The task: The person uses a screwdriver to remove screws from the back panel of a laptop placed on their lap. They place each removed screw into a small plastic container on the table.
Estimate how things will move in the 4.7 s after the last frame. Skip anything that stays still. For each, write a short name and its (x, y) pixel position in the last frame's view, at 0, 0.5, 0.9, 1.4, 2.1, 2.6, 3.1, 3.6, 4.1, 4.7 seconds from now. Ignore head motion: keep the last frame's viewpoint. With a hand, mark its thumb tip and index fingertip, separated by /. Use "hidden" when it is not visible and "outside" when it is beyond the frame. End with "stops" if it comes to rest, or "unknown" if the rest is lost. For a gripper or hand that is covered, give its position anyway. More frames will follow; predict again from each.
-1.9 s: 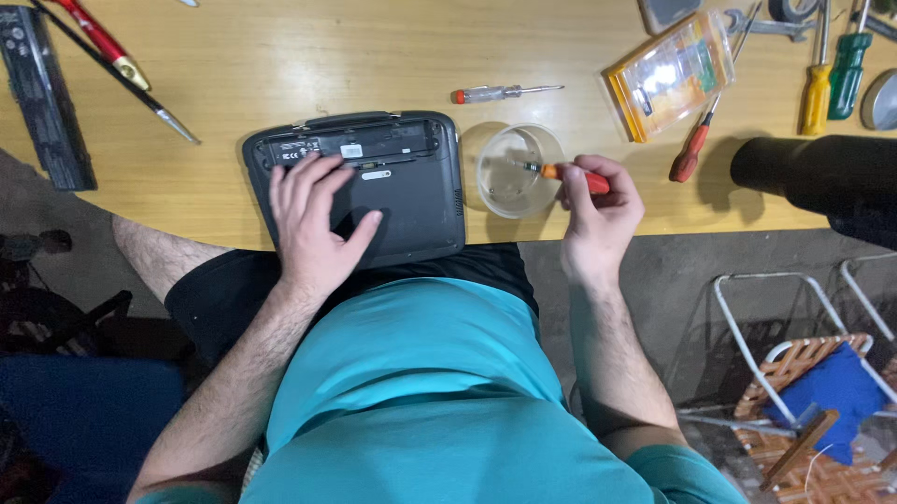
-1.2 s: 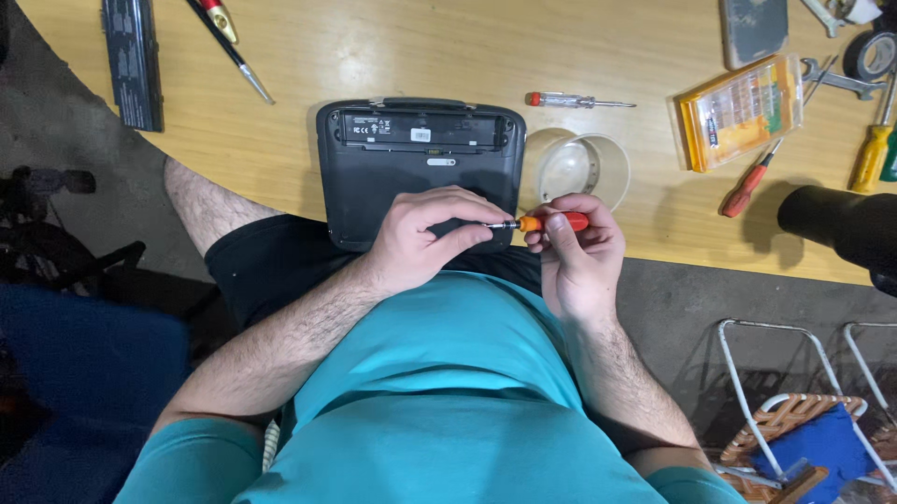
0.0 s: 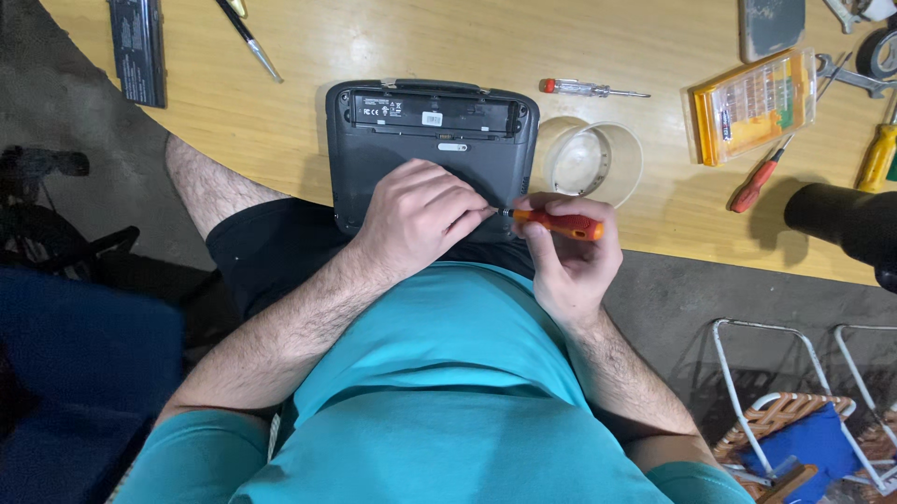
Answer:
red and orange screwdriver: (549, 221) (535, 220) (534, 223) (535, 223) (578, 247) (542, 221) (389, 95) (381, 98) (449, 78) (406, 76)
left hand: (489, 200)/(480, 207) (476, 200)/(467, 206) (474, 198)/(465, 205) (477, 197)/(467, 206) (465, 211)/(468, 193) (406, 172)/(396, 162) (353, 129)/(326, 65) (348, 130)/(334, 72) stops
right hand: (530, 224)/(548, 210) (515, 223)/(532, 209) (513, 227)/(531, 212) (514, 226)/(530, 212) (560, 242)/(574, 238) (532, 218)/(547, 213) (377, 92)/(387, 84) (370, 99)/(379, 88) (443, 66)/(446, 66) (389, 72)/(404, 68)

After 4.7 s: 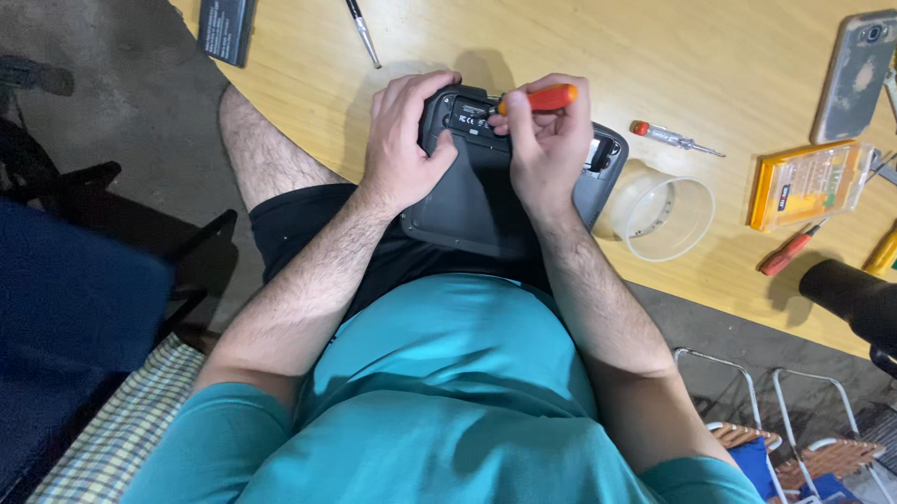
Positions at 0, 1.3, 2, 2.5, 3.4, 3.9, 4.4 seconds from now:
red and orange screwdriver: (530, 101) (502, 107) (486, 109) (473, 114) (464, 110) stops
left hand: (443, 138)/(452, 78) (442, 138)/(450, 82) (443, 138)/(450, 90) (474, 170)/(453, 115) stops
right hand: (513, 93)/(530, 93) (476, 105)/(499, 96) (479, 108)/(484, 101) (502, 112)/(504, 115) (450, 115)/(495, 102) (473, 120)/(497, 108) (461, 116)/(490, 109)

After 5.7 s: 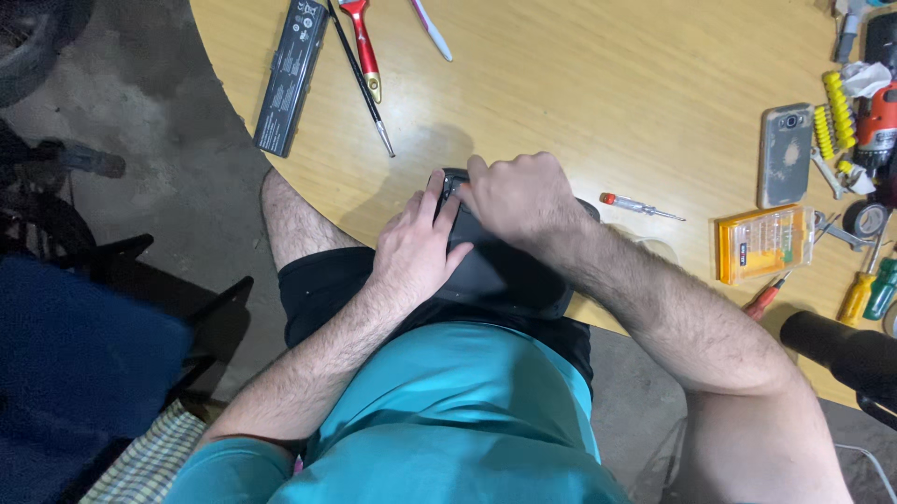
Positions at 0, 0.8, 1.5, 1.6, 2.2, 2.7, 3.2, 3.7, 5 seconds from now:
red and orange screwdriver: hidden hidden hidden hidden (503, 247) (707, 310) (688, 287) (712, 300) (531, 205)
dark gray laptop: (502, 245) (501, 248) (499, 270) (501, 270) (504, 263) (522, 254) (520, 251) (517, 252) (514, 256)
left hand: (467, 246)/(456, 196) (474, 259)/(461, 205) (472, 291)/(463, 229) (473, 290)/(462, 228) (469, 281)/(459, 223) (515, 280)/(519, 230) (509, 277)/(516, 228) (512, 277)/(521, 227) (494, 249)/(484, 207)
right hand: (465, 189)/(488, 183) (467, 194)/(487, 188) (471, 218)/(488, 214) (467, 226)/(478, 218) (500, 250)/(504, 238) (700, 303)/(718, 298) (679, 281)/(690, 281) (717, 294)/(727, 296) (523, 202)/(542, 196)

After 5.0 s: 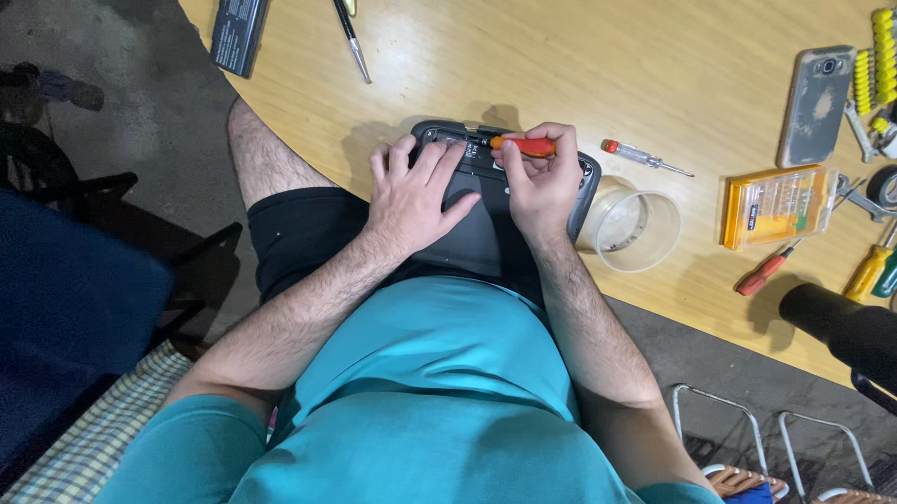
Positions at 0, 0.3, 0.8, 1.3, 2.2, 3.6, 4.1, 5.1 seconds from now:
red and orange screwdriver: (516, 146) (515, 146) (521, 153) (534, 153) (512, 161) (493, 147) (477, 143) (478, 145)
left hand: (473, 195)/(463, 145) (476, 195)/(467, 144) (466, 158)/(468, 128) (474, 155)/(462, 152) (476, 155)/(458, 150) (475, 192)/(465, 142) stops
right hand: (507, 142)/(530, 136) (505, 143)/(527, 135) (514, 150)/(536, 141) (526, 149)/(558, 129) (500, 154)/(504, 149) (481, 146)/(496, 131) (470, 149)/(492, 144) (488, 165)/(505, 149)

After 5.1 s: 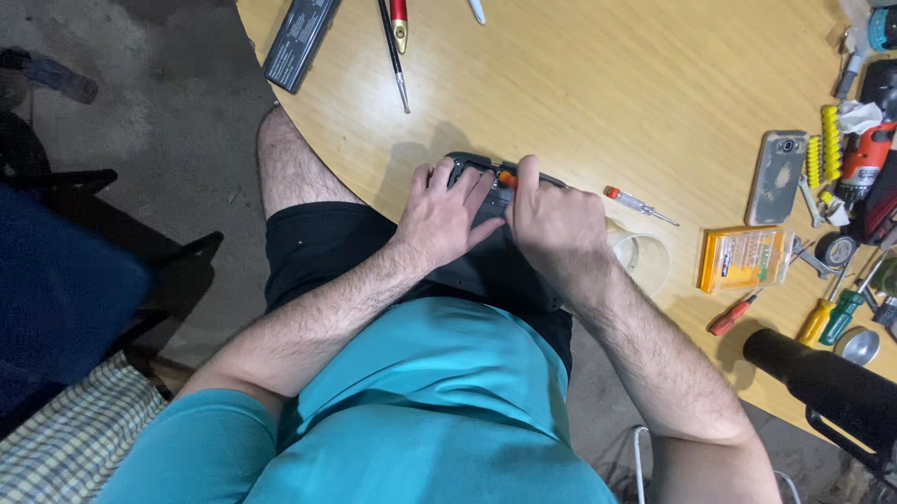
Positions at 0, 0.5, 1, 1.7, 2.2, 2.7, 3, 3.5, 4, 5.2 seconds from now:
red and orange screwdriver: (507, 179) (511, 180) (503, 175) (507, 174) (505, 173) (514, 184) (560, 293) (688, 312) (683, 303) (594, 236)
left hand: (501, 224)/(490, 176) (495, 224)/(485, 183) (491, 224)/(483, 187) (491, 223)/(484, 187) (490, 224)/(482, 187) (483, 226)/(485, 188) (497, 218)/(517, 199) (534, 273)/(559, 217) (525, 263)/(543, 217) (539, 234)/(539, 208)
right hand: (516, 198)/(531, 185) (507, 191)/(536, 185) (507, 181)/(528, 185) (511, 180)/(531, 177) (504, 186)/(529, 189) (508, 192)/(522, 181) (543, 290)/(551, 280) (687, 311)/(697, 309) (679, 299)/(688, 299) (591, 231)/(593, 235)

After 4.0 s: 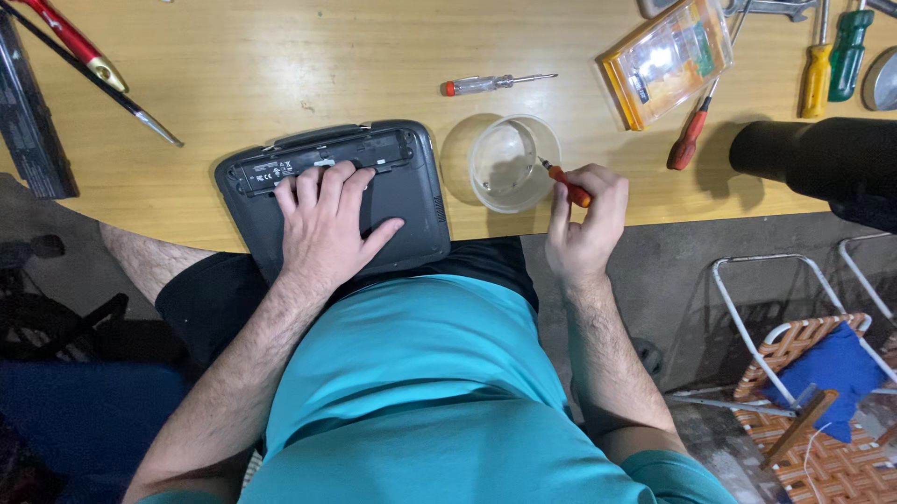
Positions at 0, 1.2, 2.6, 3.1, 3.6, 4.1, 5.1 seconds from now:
red and orange screwdriver: (565, 182) (400, 178) (394, 176) (394, 175) (421, 169) (397, 175) (398, 173)
left hand: (393, 225)/(371, 172) (377, 192)/(355, 168) (377, 191)/(354, 151) (376, 190)/(356, 150) (362, 179)/(344, 154) (362, 180)/(344, 154) (373, 184)/(356, 143)
right hand: (560, 179)/(567, 175) (392, 175)/(399, 176) (391, 175)/(391, 188) (389, 175)/(389, 188) (421, 160)/(429, 161) (391, 174)/(399, 181) (392, 171)/(397, 182)

